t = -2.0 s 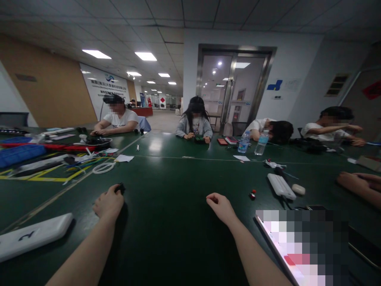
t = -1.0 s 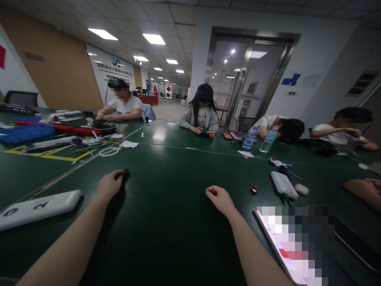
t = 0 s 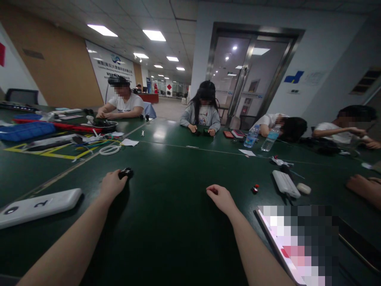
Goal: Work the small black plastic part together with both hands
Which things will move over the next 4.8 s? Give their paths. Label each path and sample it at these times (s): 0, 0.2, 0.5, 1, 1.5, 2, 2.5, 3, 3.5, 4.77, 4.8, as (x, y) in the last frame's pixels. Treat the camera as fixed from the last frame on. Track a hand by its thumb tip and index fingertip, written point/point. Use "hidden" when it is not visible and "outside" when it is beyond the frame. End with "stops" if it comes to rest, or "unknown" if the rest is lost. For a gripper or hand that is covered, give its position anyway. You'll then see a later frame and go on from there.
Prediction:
small black plastic part: (126, 173) (157, 180) (190, 203) (190, 202) (190, 202) (190, 202) (189, 202) (188, 202) (186, 202) (121, 171) (122, 171)
left hand: (127, 175)/(122, 171) (155, 185)/(155, 178) (187, 209)/(194, 198) (185, 209)/(193, 196) (185, 209)/(192, 196) (185, 208)/(192, 196) (185, 208)/(192, 196) (185, 208)/(192, 196) (185, 209)/(190, 199) (119, 171)/(117, 168) (119, 172)/(117, 168)
right hand: (208, 192)/(206, 190) (205, 193)/(203, 190) (192, 213)/(190, 203) (212, 193)/(212, 189) (215, 193)/(213, 187) (213, 193)/(214, 191) (213, 197)/(213, 193) (208, 197)/(209, 193) (192, 210)/(190, 205) (212, 192)/(210, 190) (211, 192)/(209, 190)

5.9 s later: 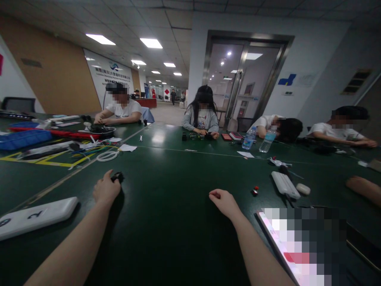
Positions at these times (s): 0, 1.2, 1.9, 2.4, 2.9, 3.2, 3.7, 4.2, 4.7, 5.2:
small black plastic part: hidden (118, 177) (117, 178) (118, 178) (120, 178) (120, 178) (119, 177) (187, 211) stops
right hand: (211, 197)/(208, 195) (211, 197)/(209, 194) (211, 197)/(208, 195) (211, 197)/(208, 195) (211, 197)/(208, 195) (211, 197)/(208, 195) (211, 197)/(208, 195) (194, 218)/(192, 206) (194, 215)/(193, 210) (214, 199)/(215, 195)

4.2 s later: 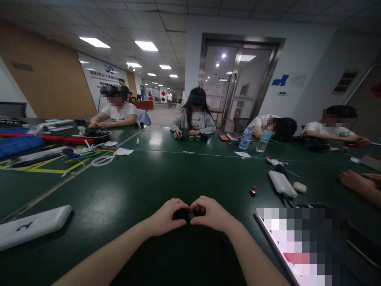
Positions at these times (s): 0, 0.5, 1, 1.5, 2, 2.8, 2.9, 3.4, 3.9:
small black plastic part: (185, 214) (183, 214) (186, 214) (184, 211) (184, 211) (182, 210) (182, 211) (180, 210) (178, 212)
left hand: (186, 224)/(191, 212) (184, 223)/(190, 212) (182, 222)/(189, 209) (180, 219)/(187, 205) (180, 219)/(188, 205) (179, 219)/(185, 205) (178, 219)/(185, 206) (179, 219)/(185, 206) (179, 219)/(185, 212)
right hand: (192, 221)/(191, 209) (192, 218)/(192, 213) (213, 201)/(213, 197) (213, 201)/(213, 198) (212, 202)/(213, 199) (207, 199)/(209, 196) (203, 201)/(204, 197) (189, 216)/(185, 212) (187, 218)/(183, 213)

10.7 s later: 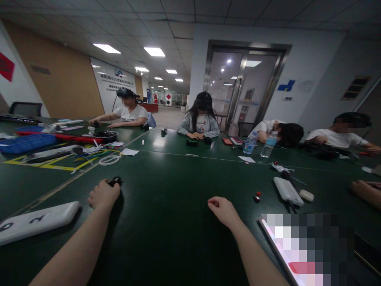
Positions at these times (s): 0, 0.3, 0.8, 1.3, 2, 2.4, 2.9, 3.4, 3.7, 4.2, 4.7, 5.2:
small black plastic part: (116, 182) (116, 182) (119, 181) (188, 215) (188, 214) stops
left hand: (117, 183)/(108, 181) (118, 183)/(109, 182) (123, 183)/(115, 182) (187, 224)/(193, 213) (185, 223)/(192, 209) (184, 221)/(191, 209) (183, 220)/(191, 208) (185, 221)/(191, 207) (186, 217)/(192, 208) (185, 223)/(191, 208) (185, 221)/(191, 209) (182, 221)/(192, 217)
right hand: (210, 205)/(207, 202) (210, 205)/(207, 202) (210, 205)/(207, 202) (193, 228)/(191, 213) (215, 200)/(215, 197) (215, 201)/(215, 198) (215, 202)/(214, 198) (214, 202)/(215, 201) (214, 203)/(214, 201) (195, 216)/(194, 211) (192, 222)/(189, 216) (193, 218)/(190, 214)

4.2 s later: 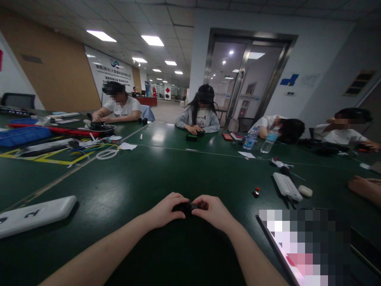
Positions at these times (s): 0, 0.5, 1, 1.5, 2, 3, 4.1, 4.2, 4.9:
small black plastic part: (185, 208) (184, 207) (186, 207) (187, 203) (125, 175) (117, 175) stops
left hand: (184, 217)/(190, 202) (184, 216)/(190, 203) (181, 215)/(191, 212) (179, 211)/(189, 207) (125, 175)/(124, 172) (114, 176)/(114, 173) (116, 176)/(113, 172) unknown
right hand: (194, 210)/(193, 206) (191, 216)/(188, 210) (192, 212)/(190, 209) (193, 212)/(192, 212) (209, 196)/(206, 195) (208, 199)/(205, 196) stops

